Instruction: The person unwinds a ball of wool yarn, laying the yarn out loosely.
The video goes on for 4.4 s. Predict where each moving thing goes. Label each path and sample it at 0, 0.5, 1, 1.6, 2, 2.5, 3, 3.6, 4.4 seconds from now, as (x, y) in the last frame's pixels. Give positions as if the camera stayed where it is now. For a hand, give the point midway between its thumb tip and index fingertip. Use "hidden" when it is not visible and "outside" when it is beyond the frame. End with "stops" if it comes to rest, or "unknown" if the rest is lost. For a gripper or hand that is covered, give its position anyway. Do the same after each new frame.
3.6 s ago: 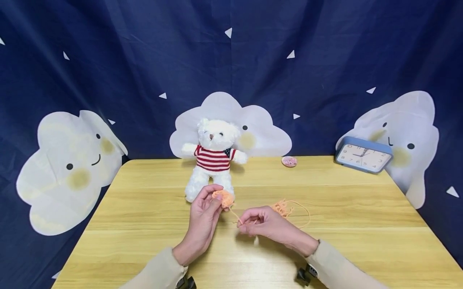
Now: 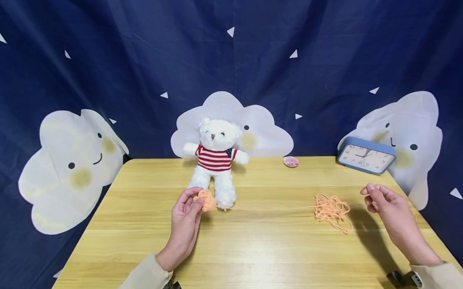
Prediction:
left hand: (201, 195) (204, 195) (205, 195) (207, 195) (206, 195) (206, 195) (206, 196) (204, 198) (211, 205)
right hand: (365, 192) (322, 194) (271, 203) (243, 215) (252, 214) (279, 198) (308, 185) (332, 182) (339, 181)

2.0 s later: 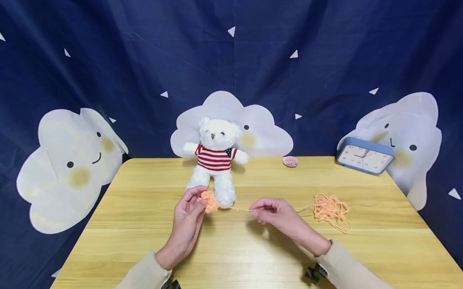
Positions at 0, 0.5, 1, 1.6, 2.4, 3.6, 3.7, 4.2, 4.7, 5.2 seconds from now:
small orange yarn ball: (209, 201) (209, 202) (211, 205) (211, 204) (207, 205) (201, 198) (200, 197) (202, 196) stops
left hand: (206, 195) (206, 195) (206, 196) (204, 197) (211, 205) (200, 194) stops
right hand: (251, 214) (278, 198) (307, 185) (332, 182) (338, 181) (349, 198) (346, 201) (337, 204) (317, 192) (262, 206)

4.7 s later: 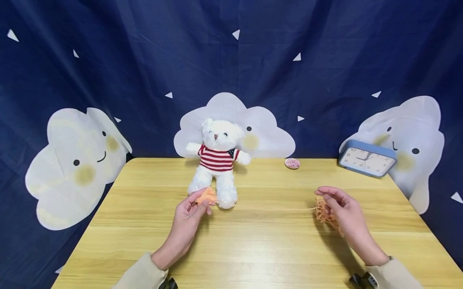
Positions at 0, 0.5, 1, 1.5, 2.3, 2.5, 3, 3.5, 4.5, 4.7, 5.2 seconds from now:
small orange yarn ball: (207, 197) (207, 195) (209, 197) (209, 205) (218, 206) (221, 211) (226, 210) (227, 214) (254, 228) stops
loose orange yarn strands: (326, 213) (326, 213) (332, 213) (332, 212) (333, 211) (333, 211) (334, 211) (334, 212) (335, 211) stops
left hand: (207, 195) (205, 194) (208, 196) (207, 195) (211, 197) (217, 204) (220, 214) (217, 213) (245, 228) (250, 230) (249, 230)
right hand: (319, 193) (263, 206) (245, 219) (266, 213) (277, 204) (278, 201) (278, 200) (278, 201) (281, 203) (282, 203) (287, 202)

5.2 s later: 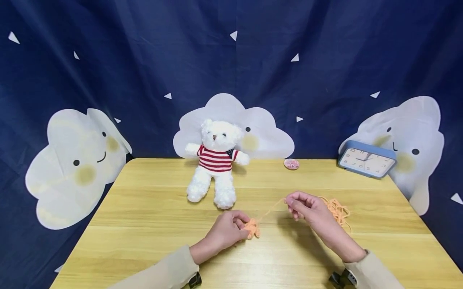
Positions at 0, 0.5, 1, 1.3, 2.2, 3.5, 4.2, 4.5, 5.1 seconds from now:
small orange yarn ball: (251, 229) (236, 216) (219, 210) (213, 204) (206, 201) (208, 196) (213, 196) stops
loose orange yarn strands: (336, 212) (321, 217) (326, 214) (327, 214) stops
left hand: (247, 230) (238, 217) (220, 209) (218, 200) (206, 197) (205, 195) (210, 195) stops
right hand: (285, 202) (309, 195) (326, 192) (331, 193) (341, 191) (347, 203) (280, 204) (254, 212) (267, 211)

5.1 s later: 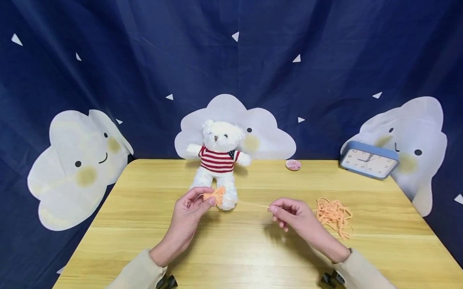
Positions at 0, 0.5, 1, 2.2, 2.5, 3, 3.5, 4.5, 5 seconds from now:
small orange yarn ball: (215, 196) (210, 195) (199, 197) (194, 196) (187, 197) (190, 198) (194, 195) (203, 196) (204, 196)
left hand: (212, 197) (207, 195) (201, 190) (191, 194) (189, 192) (187, 191) (192, 191) (200, 193) (201, 194)
right hand: (269, 212) (297, 203) (315, 200) (351, 194) (358, 192) (360, 194) (344, 207) (308, 190) (260, 206)

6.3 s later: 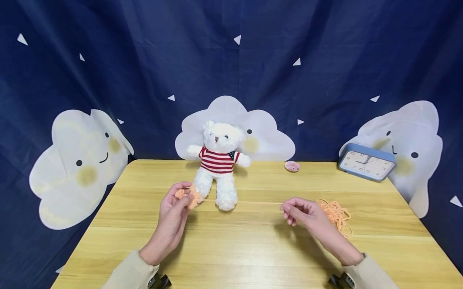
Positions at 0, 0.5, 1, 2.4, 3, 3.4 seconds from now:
loose orange yarn strands: (333, 215) (324, 217) (327, 218) (333, 216) stops
left hand: (190, 191) (188, 191) (185, 198) (188, 191) (193, 190) (194, 190)
right hand: (281, 210) (304, 205) (325, 199) (365, 199) (338, 196) (304, 197)

